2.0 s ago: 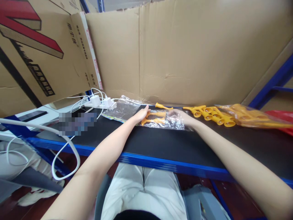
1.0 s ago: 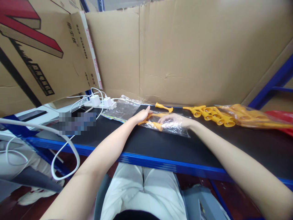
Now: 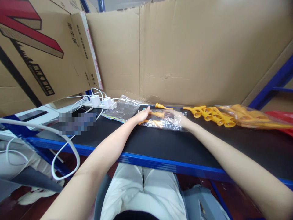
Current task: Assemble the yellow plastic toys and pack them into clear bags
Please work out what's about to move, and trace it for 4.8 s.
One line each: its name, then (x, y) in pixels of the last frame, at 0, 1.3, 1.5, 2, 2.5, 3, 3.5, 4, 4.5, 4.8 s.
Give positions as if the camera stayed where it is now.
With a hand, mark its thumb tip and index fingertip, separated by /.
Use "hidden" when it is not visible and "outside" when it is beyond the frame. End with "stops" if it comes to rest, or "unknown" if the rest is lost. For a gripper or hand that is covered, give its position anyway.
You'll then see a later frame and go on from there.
yellow plastic toy horn: (163, 107) (163, 107) (163, 106) (180, 107) (184, 114) (170, 115) (170, 116) (174, 116) (170, 115) (168, 116)
left hand: (149, 107)/(152, 112) (153, 114)/(151, 112) (153, 114)/(150, 112) (152, 114)/(150, 111) (151, 113)/(149, 111) (151, 115)/(152, 111) (154, 114)/(154, 115) (154, 115)/(152, 117) (152, 114)/(152, 118) (153, 112)/(152, 114)
right hand: (166, 119)/(163, 114) (169, 106)/(165, 107) (168, 109)/(164, 111) (183, 107)/(183, 105) (189, 115)/(186, 115) (176, 117)/(174, 116) (177, 117)/(175, 117) (180, 118)/(179, 118) (176, 118)/(176, 119) (174, 119)/(172, 118)

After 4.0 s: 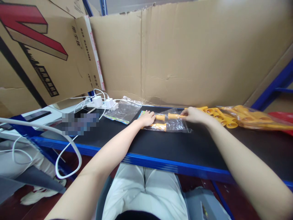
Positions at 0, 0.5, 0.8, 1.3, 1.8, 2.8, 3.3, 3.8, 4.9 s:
clear plastic bag with colorful header: (164, 123) (164, 122) (163, 122) (162, 121) (162, 122) (161, 120) (160, 120) (160, 120) (159, 116)
yellow plastic toy horn: (175, 117) (172, 116) (170, 117) (160, 118) (159, 118) hidden hidden hidden hidden
left hand: (155, 115)/(154, 117) (154, 114)/(154, 119) (154, 113)/(154, 115) (150, 107)/(150, 110) (149, 107)/(151, 109) (156, 117)/(155, 118) (156, 116)/(155, 118) (158, 117)/(156, 119) (153, 115)/(153, 116)
right hand: (182, 119)/(180, 119) (178, 118)/(177, 119) (176, 119)/(174, 119) (170, 114)/(168, 113) (169, 118)/(167, 116) (166, 123)/(164, 121) (166, 123)/(163, 121) (164, 123)/(162, 120) (192, 114)/(191, 114)

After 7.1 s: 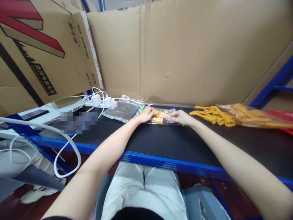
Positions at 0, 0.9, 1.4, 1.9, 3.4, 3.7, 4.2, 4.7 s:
yellow plastic toy horn: (198, 113) (198, 113) (194, 113) (188, 120) (178, 118) (174, 118) (169, 117) (168, 120)
left hand: (154, 111)/(154, 114) (148, 111)/(149, 108) (148, 111)/(148, 108) (147, 111)/(148, 108) (147, 111)/(148, 108) (148, 112)/(148, 108) (149, 112)/(150, 108) (159, 112)/(159, 112)
right hand: (167, 120)/(165, 117) (175, 115)/(175, 117) (195, 117)/(196, 116) (188, 120)/(187, 118) (175, 120)/(178, 120) (175, 119)/(176, 118) (169, 119)/(169, 119) (168, 119)/(167, 118)

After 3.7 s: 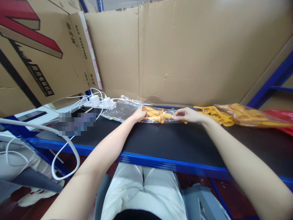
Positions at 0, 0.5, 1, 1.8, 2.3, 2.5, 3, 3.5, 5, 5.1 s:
clear plastic bag with colorful header: (159, 116) (159, 117) (160, 119) (160, 119) (159, 119) (160, 119) (158, 118) (158, 118) (157, 130) (157, 129)
yellow plastic toy horn: (173, 118) (167, 118) (166, 120) hidden hidden hidden hidden hidden hidden hidden
left hand: (146, 112)/(147, 109) (148, 112)/(149, 109) (158, 112)/(158, 112) (161, 114)/(161, 115) (147, 105)/(149, 106) (147, 106)/(148, 108) (148, 110)/(147, 107) (148, 111)/(149, 107) (146, 113)/(146, 113) (145, 112)/(145, 111)
right hand: (174, 119)/(175, 119) (167, 119)/(168, 119) (167, 120)/(166, 118) (170, 117)/(165, 114) (171, 119)/(170, 118) (169, 120)/(168, 117) (168, 119)/(166, 116) (172, 114)/(173, 118) (169, 116)/(171, 114) (169, 115)/(171, 114)

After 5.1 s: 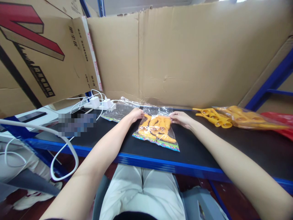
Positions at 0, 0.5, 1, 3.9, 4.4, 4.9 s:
clear plastic bag with colorful header: (157, 130) (157, 132) (154, 132) hidden (240, 109) (250, 113)
left hand: (144, 113)/(145, 113) (144, 117)/(146, 115) (143, 115)/(146, 118) (146, 115)/(149, 117) (144, 115)/(145, 111) (140, 115)/(134, 109)
right hand: (169, 117)/(170, 116) (169, 119)/(169, 117) (169, 115)/(173, 124) unknown

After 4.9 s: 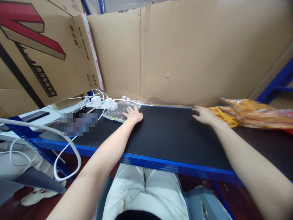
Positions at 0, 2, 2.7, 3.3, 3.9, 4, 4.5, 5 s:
clear plastic bag with colorful header: (122, 111) (139, 111) (143, 110) (144, 112) (140, 112) (140, 112) (136, 113) (149, 113)
yellow plastic toy hammer: hidden hidden (181, 115) (171, 115) (168, 119) (168, 119) (167, 117) (166, 118)
left hand: (142, 114)/(135, 108) (141, 115)/(142, 114) (150, 117)/(147, 114) (149, 118)/(147, 117) (158, 119)/(152, 119) (158, 119)/(152, 120) (159, 120)/(153, 121) (162, 122)/(162, 122)

